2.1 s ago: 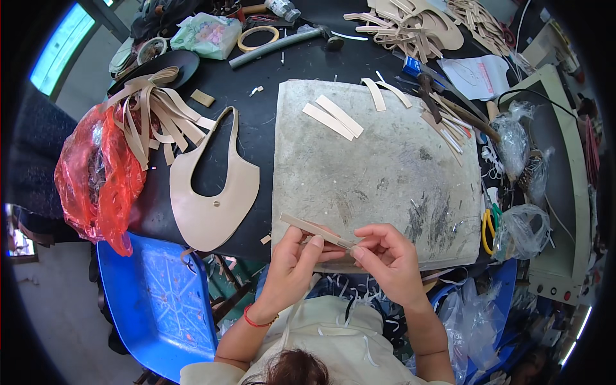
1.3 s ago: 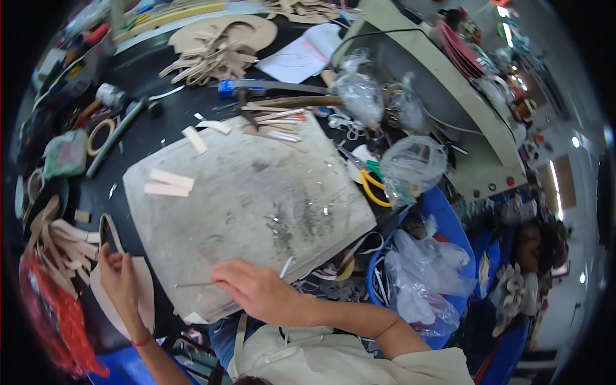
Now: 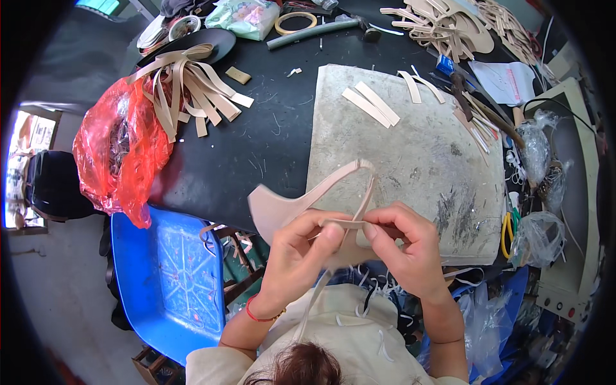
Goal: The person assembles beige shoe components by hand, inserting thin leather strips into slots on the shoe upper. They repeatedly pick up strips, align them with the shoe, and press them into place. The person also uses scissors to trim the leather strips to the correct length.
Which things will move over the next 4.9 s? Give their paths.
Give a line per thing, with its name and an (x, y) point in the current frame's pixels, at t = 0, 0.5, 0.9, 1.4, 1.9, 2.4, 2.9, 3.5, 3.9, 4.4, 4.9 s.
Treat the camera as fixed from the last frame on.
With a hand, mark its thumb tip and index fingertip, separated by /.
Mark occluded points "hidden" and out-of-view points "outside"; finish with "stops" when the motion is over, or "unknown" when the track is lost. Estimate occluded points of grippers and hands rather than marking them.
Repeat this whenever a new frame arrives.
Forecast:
beige shoe upper: (298, 223) (301, 221) (299, 227) (297, 230) (252, 227) (264, 227) (310, 237) (295, 224) (288, 233) (227, 145) (254, 165)
thin beige leather strip: (346, 223) (356, 235) (369, 239) (364, 236) (298, 230) (324, 230) (361, 211) (356, 229) (349, 256) (305, 128) (326, 118)
flat beige leather strip: (378, 103) (378, 103) (378, 103) (378, 103) (369, 94) (356, 209) stops
left hand: (343, 229)/(344, 217) (353, 241)/(356, 225) (349, 242)/(350, 231) (343, 239)/(348, 237) (270, 233)/(277, 222) (298, 233)/(297, 224) (349, 209)/(341, 197) (340, 239)/(334, 222) (331, 265)/(323, 247) (287, 132)/(287, 110) (322, 182)/(326, 162)
right hand: (369, 229)/(365, 222) (367, 241)/(367, 231) (373, 243)/(379, 232) (369, 238)/(373, 219) (386, 120)/(383, 114) (395, 214)/(391, 198) (384, 207)/(386, 202) (369, 238)/(371, 226) (357, 266)/(353, 258) (469, 166)/(468, 159) (462, 163)/(461, 158)

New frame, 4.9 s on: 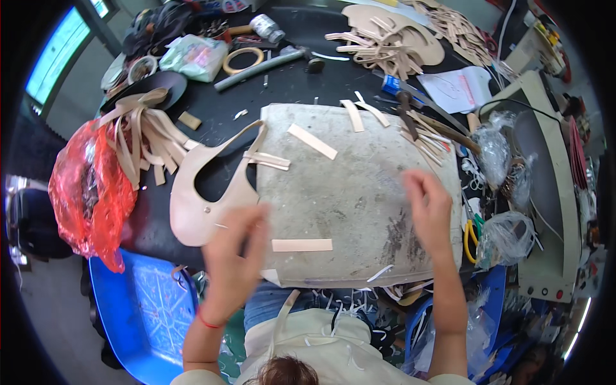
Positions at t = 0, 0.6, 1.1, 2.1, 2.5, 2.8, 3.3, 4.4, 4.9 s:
beige shoe upper: (207, 202) (207, 202) (207, 202) (207, 202) (207, 202) (207, 202) (207, 202) (193, 179) (225, 193)
thin beige leather strip: hidden (310, 266) (304, 269) (286, 255) (284, 252) (285, 255) (279, 250) (251, 275) (260, 263)
left hand: (264, 225)/(264, 207) (319, 264)/(319, 261) (310, 268)/(314, 264) (285, 257)/(296, 249) (284, 256)/(296, 249) (285, 259)/(296, 252) (277, 251)/(288, 246) (243, 247)/(235, 219) (259, 280)/(254, 256)
right hand: (409, 183)/(408, 177) (339, 268)/(332, 255) (331, 267)/(331, 260) (395, 243)/(393, 230) (317, 266)/(314, 255) (314, 266)/(315, 256) (332, 262)/(339, 235) (283, 240)/(274, 231) (276, 269)/(269, 263)

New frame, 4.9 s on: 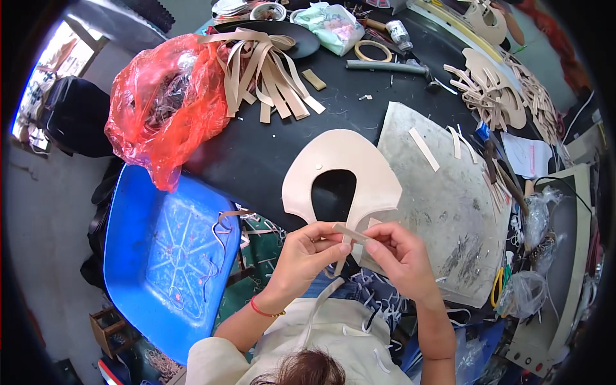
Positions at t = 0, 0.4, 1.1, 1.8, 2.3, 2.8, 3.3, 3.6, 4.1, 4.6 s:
beige shoe upper: (342, 159) (341, 158) (345, 161) (347, 165) (346, 171) (395, 156) (381, 151) (386, 152) (405, 197) (502, 65)
thin beige leather strip: hidden hidden hidden hidden (307, 240) (341, 227) (339, 220) (337, 219) (357, 234) hidden
thin beige leather strip: (353, 234) (342, 239) (349, 245) (367, 255) (366, 260) (403, 244) (393, 238) (397, 241) (387, 279) hidden
flat beige leather strip: (375, 223) (375, 223) (375, 223) (375, 223) (375, 223) (375, 223) (395, 234) (397, 239) hidden hidden
left hand: (345, 250)/(345, 226) (349, 251)/(346, 225) (335, 236)/(342, 228) (345, 255)/(343, 244) (350, 257)/(347, 238) (387, 246)/(386, 223) (384, 232)/(382, 214) (382, 236)/(381, 219) (375, 275)/(377, 253) (508, 109)/(510, 92)
right hand: (370, 244)/(364, 236) (359, 246)/(356, 242) (360, 250)/(358, 245) (367, 256)/(378, 248) (367, 261)/(376, 247) (424, 243)/(424, 236) (408, 241)/(416, 227) (425, 243)/(433, 228) (380, 281)/(386, 264) (451, 277)/(456, 268)

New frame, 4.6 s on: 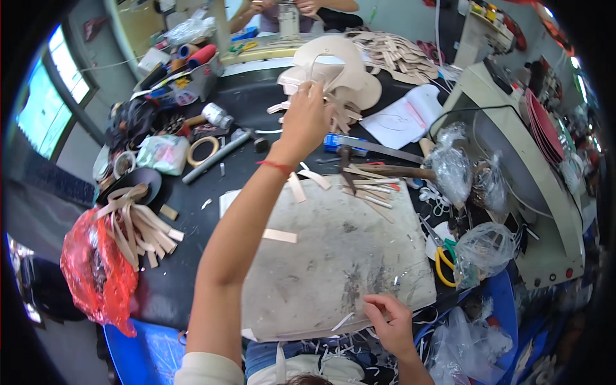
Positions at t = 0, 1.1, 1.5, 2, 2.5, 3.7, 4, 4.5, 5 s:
beige shoe upper: (329, 58) (325, 80) stops
flat beige leather strip: (296, 188) (296, 188) (296, 188) (296, 188) (296, 188) (254, 282) (243, 278) (233, 275) (277, 232)
flat beige leather strip: (316, 179) (316, 179) (316, 179) (316, 179) (311, 188) (222, 281) (222, 280) hidden hidden
bunch of short thin leather strips: (372, 191) (362, 205) (364, 212) (271, 255) (221, 251) (225, 283) (228, 283) (220, 290) (283, 283)
flat red strip: (393, 187) (393, 187) (397, 198) (351, 265) stops
left hand: (328, 110)/(322, 92) (285, 256)/(288, 228) (321, 292)/(326, 263) (282, 242)/(293, 236) (243, 247)/(251, 256) (224, 265)/(244, 253) (222, 267)/(244, 253) (218, 273)/(237, 259) (292, 305)/(276, 270)
right hand: (367, 305)/(368, 294) (366, 222)/(375, 196) (379, 224)/(379, 211) (293, 280)/(289, 248) (308, 194)/(324, 182) (251, 275)/(251, 269) (245, 266)/(244, 259) (242, 275)/(240, 264) (341, 220)/(340, 210)

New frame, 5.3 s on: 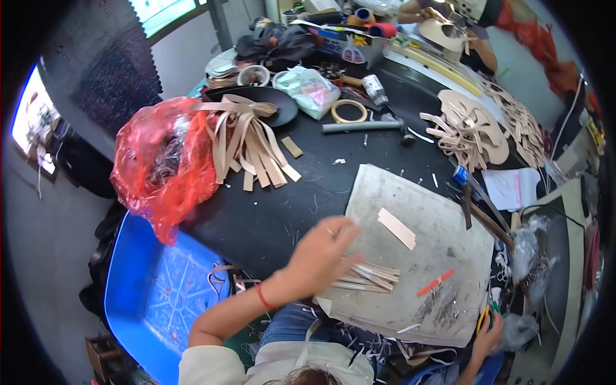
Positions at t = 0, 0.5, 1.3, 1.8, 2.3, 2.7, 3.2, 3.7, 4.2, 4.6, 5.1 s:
yellow and green scissors: (487, 314) (502, 309) (410, 175) (449, 52) (417, 108) (418, 73) (332, 60) (360, 107) (298, 249) (280, 230) (318, 212)
tied bundle of long beige strips: (248, 137) (247, 145) (261, 208) (321, 183) (334, 184) (314, 194) (265, 183) (292, 196) (279, 199) (274, 199) (285, 194)
left hand: (354, 254)/(353, 224) (258, 107)/(257, 104) (276, 169)/(277, 105) (293, 192)/(306, 167) (330, 189)/(312, 165) (281, 221)/(288, 172) (221, 221)/(236, 223) (267, 202)/(280, 212) (249, 210)/(261, 219) (239, 212)/(249, 224) (292, 243)/(280, 232)
right hand: (489, 317)/(495, 310) (502, 317)/(513, 300) (368, 205)/(403, 133) (369, 61)/(407, 20) (354, 109)/(419, 44) (350, 89)/(398, 43) (275, 87)/(317, 46) (330, 120)/(351, 108) (286, 255)/(300, 268) (259, 232)/(280, 251) (296, 215)/(301, 231)

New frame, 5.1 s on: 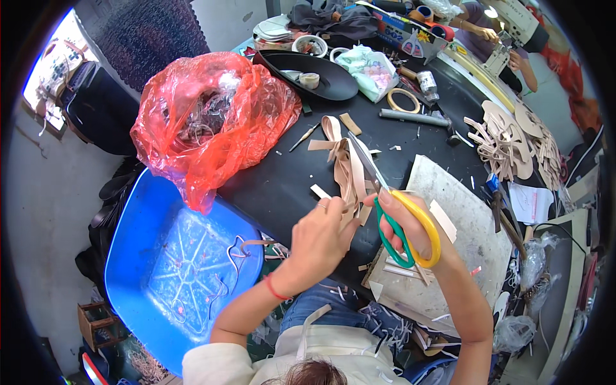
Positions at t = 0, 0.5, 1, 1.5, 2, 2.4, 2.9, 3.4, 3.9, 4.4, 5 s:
flat beige leather strip: (443, 221) (443, 221) (443, 221) (443, 221) (443, 221) (443, 221) (443, 221) (443, 221) (443, 221) (437, 223) (432, 228)
flat beige leather strip: (446, 219) (446, 219) (446, 219) (446, 219) (446, 219) (446, 219) (446, 219) (446, 219) (446, 219) (440, 222) (433, 228)
yellow and green scissors: (387, 193) (395, 218) (354, 225) (366, 192) (370, 148) stops
tied bundle of long beige strips: (346, 168) (342, 179) (332, 173) (342, 175) stops
bunch of cut beige strip pieces: (321, 193) (314, 195) (291, 184) (281, 218) (321, 238) (323, 244) (302, 254) (381, 273) (400, 292) (436, 221) (431, 228)
left hand: (351, 220)/(339, 207) (331, 208)/(325, 207) (299, 186)/(303, 195) (285, 208)/(292, 210) (332, 241)/(338, 233) (324, 239)/(336, 223) (293, 233)/(302, 230) (390, 274)/(394, 259) (388, 291)/(405, 279) (428, 211)/(432, 200) (423, 225)/(427, 217)
right hand: (383, 191)/(370, 208) (397, 224)/(383, 232) (357, 216)/(341, 237) (352, 206)/(360, 196) (339, 230)/(344, 224) (342, 247)/(349, 240) (340, 280)/(344, 261) (396, 290)/(401, 282) (402, 297)/(412, 283) (440, 229)/(447, 218) (434, 234)/(437, 227)

